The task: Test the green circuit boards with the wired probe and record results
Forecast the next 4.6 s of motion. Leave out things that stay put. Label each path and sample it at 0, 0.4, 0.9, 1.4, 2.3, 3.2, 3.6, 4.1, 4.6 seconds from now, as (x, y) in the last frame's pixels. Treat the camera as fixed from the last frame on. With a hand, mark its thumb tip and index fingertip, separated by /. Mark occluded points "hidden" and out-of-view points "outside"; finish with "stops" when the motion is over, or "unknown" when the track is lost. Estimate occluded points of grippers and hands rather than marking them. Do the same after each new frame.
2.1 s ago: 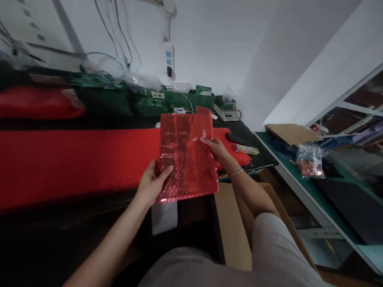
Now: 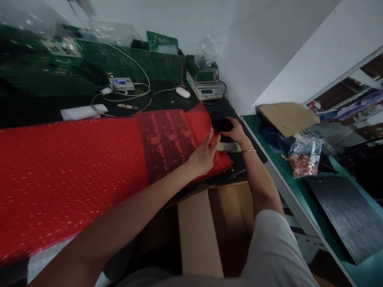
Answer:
red bubble-wrap package of circuit boards: (175, 142) (175, 140) (175, 140) (175, 140) (176, 143) (172, 145) (138, 127) (92, 163) outside
black smartphone: (223, 125) (234, 117) (239, 116) (237, 115) (210, 127) stops
left hand: (213, 154)/(218, 139) (217, 163)/(208, 141) (216, 163)/(209, 142) (218, 163)/(209, 141) (212, 170)/(209, 149) (203, 170)/(204, 161) (129, 179)/(149, 156) (73, 217)/(94, 195) unknown
right hand: (219, 133)/(225, 118) (229, 127)/(243, 116) (232, 126)/(248, 115) (231, 125)/(246, 114) (232, 151)/(226, 144) (213, 156)/(202, 149) (205, 160)/(197, 155) (204, 160)/(198, 156) (205, 161)/(201, 156)

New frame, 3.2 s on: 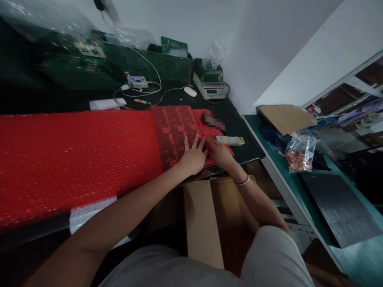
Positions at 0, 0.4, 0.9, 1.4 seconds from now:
red bubble-wrap package of circuit boards: (180, 136) (156, 115) (114, 146) (15, 163)
left hand: (206, 158)/(208, 151) (153, 151)/(166, 138) (103, 184)/(117, 170) outside
right hand: (215, 148)/(206, 141) (208, 151)/(201, 147) stops

